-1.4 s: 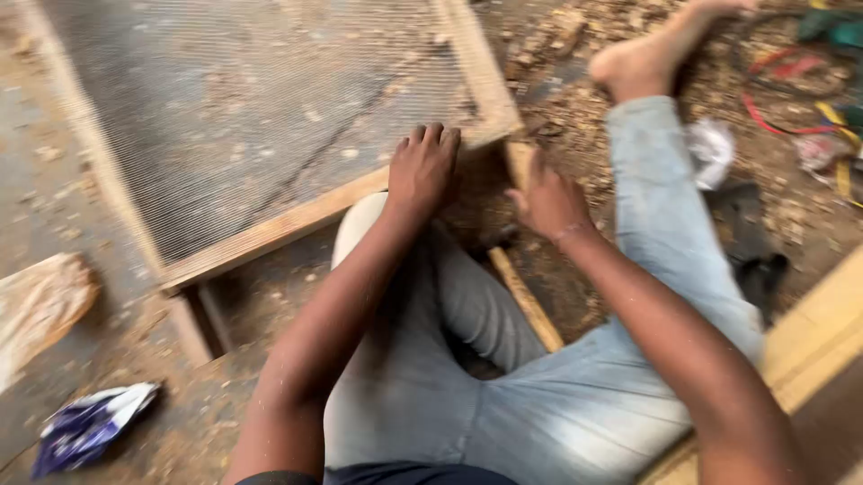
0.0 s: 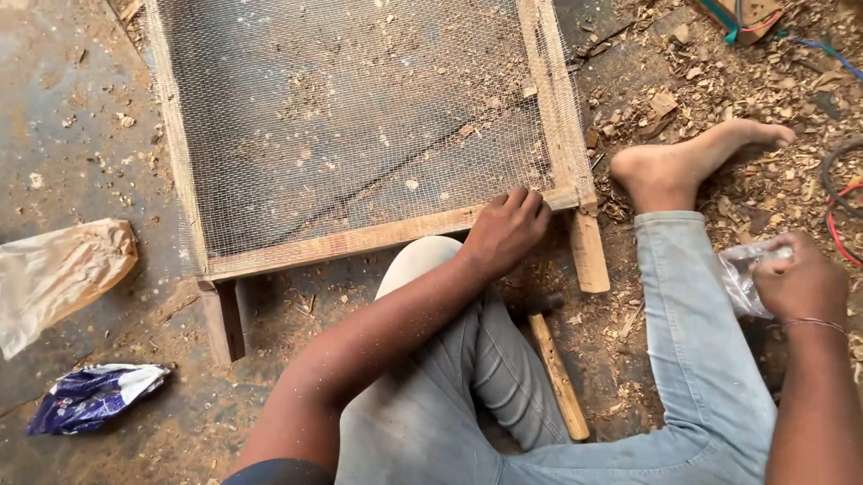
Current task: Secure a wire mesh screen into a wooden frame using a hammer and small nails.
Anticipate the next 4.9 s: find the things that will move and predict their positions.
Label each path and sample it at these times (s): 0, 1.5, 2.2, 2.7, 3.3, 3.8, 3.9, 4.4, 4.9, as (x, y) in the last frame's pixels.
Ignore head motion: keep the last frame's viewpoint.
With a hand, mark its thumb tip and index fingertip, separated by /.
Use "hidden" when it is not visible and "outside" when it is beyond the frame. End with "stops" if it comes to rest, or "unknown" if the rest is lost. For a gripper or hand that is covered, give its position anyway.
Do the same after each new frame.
hammer with wooden handle: (553, 361) (553, 361) (553, 361) (553, 361) (541, 346) (585, 221) (566, 193) (579, 182) (557, 142)
left hand: (527, 219)/(527, 212) (510, 226)/(501, 218) (506, 195)/(507, 182) (516, 194)/(509, 182) (519, 192)/(513, 184) (514, 200)/(516, 185) (509, 202)/(513, 189) (508, 205)/(514, 191) (507, 211)/(515, 196)
right hand: (757, 268)/(773, 250) (519, 177)/(520, 174) (519, 187)/(525, 182) (529, 191)/(527, 183) (531, 355)/(553, 340) (562, 248)/(565, 239) (558, 220)/(588, 173) (586, 208)/(590, 156) (555, 176)/(558, 110)

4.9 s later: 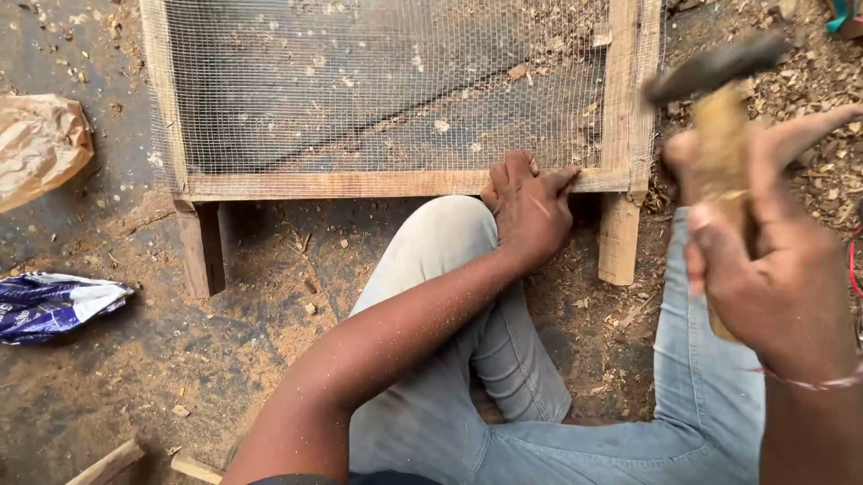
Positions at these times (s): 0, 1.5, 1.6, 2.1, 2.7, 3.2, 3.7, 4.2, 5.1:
hammer with wooden handle: (723, 168) (833, 125) (633, 219) (678, 187) (623, 245) (595, 288) (573, 322) stops
left hand: (561, 192)/(571, 174) (543, 198)/(538, 160) (543, 197)/(538, 158) (546, 200)/(542, 159) (547, 192)/(538, 151) (560, 186)/(564, 154) (549, 188)/(556, 177) (541, 161)/(566, 138) (470, 192)/(459, 182)
right hand: (698, 208)/(726, 116) (768, 211)/(747, 205) (651, 235)/(655, 197) (677, 242)/(682, 209) (619, 274)/(632, 225) (599, 323)/(593, 275) (759, 263)/(759, 252) (725, 281)/(722, 270) (764, 248)/(762, 240)

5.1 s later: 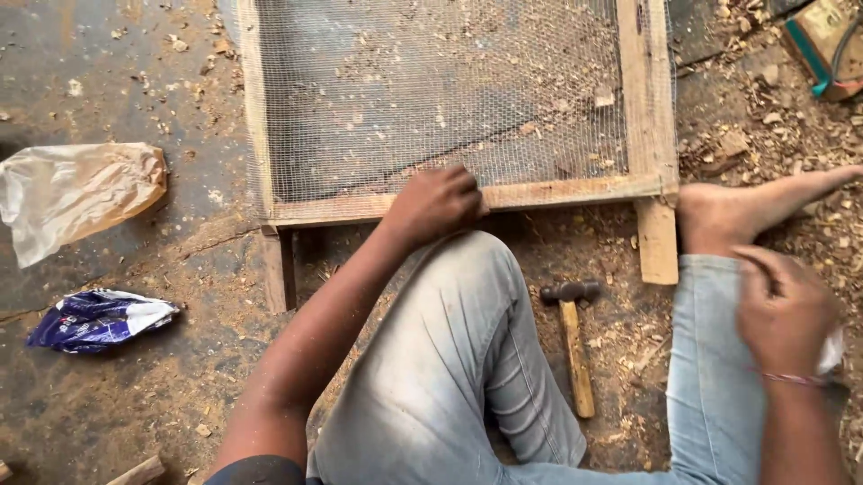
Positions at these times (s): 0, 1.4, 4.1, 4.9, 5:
hammer with wooden handle: (576, 348) (576, 348) (599, 318) (532, 226) (537, 205)
left hand: (479, 209)/(469, 202) (461, 221)/(456, 216) (508, 203)/(508, 195) (494, 205)/(491, 194) (493, 206)/(490, 195)
right hand: (749, 269)/(746, 261) (495, 187)/(494, 181) (614, 353)/(606, 339) (554, 265)/(576, 198) (555, 246)/(591, 169)

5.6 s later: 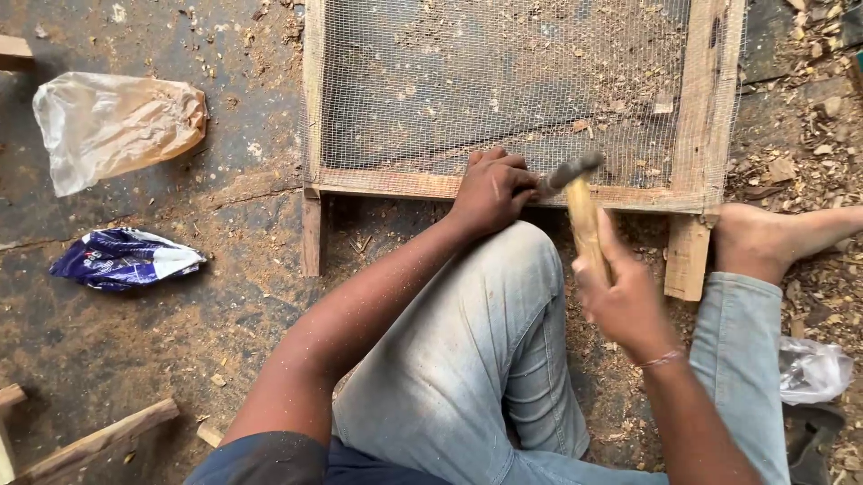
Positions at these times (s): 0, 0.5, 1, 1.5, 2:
hammer with wooden handle: (585, 226) (620, 215) (607, 222) (584, 241) (597, 227)
left hand: (534, 195)/(536, 184) (509, 194)/(519, 170) (522, 203)/(519, 173) stops
right hand: (576, 267)/(601, 213) (599, 259)/(599, 253) (588, 270)/(583, 260) (573, 277)/(597, 226) (604, 267)/(605, 211)

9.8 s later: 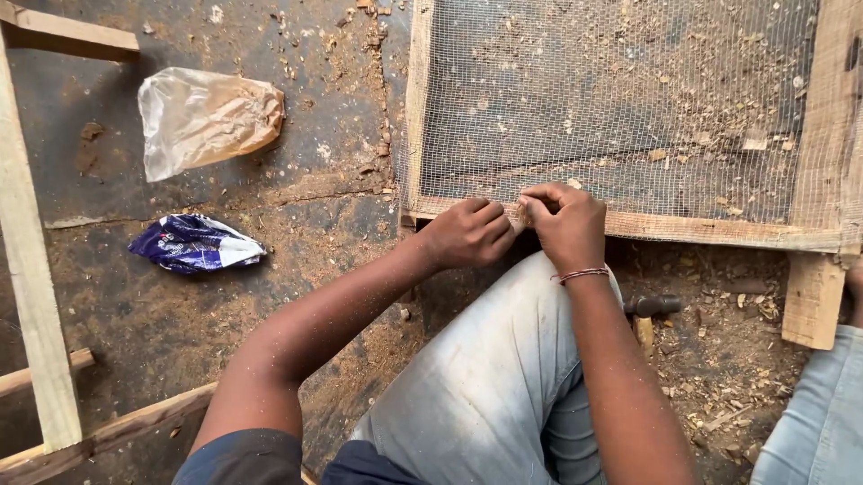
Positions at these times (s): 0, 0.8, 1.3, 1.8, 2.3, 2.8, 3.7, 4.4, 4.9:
hammer with wooden handle: (645, 334) (645, 334) (645, 334) (645, 334) (659, 362) (546, 248) (590, 226) (529, 258) (532, 250)
left hand: (504, 228)/(496, 228) (508, 227)/(504, 224) (513, 208)/(514, 201) (518, 214)/(514, 204) (516, 209)/(515, 202) (509, 210)/(508, 202) (503, 214)/(501, 200) (490, 220)/(485, 189) (492, 219)/(484, 188)
right hand: (523, 197)/(527, 191) (519, 209)/(517, 206) (524, 214)/(524, 208) (604, 273)/(624, 236) (645, 363)/(663, 361) (541, 286)/(577, 228) (549, 284)/(610, 233) (537, 295)/(559, 247) (552, 273)/(578, 227)

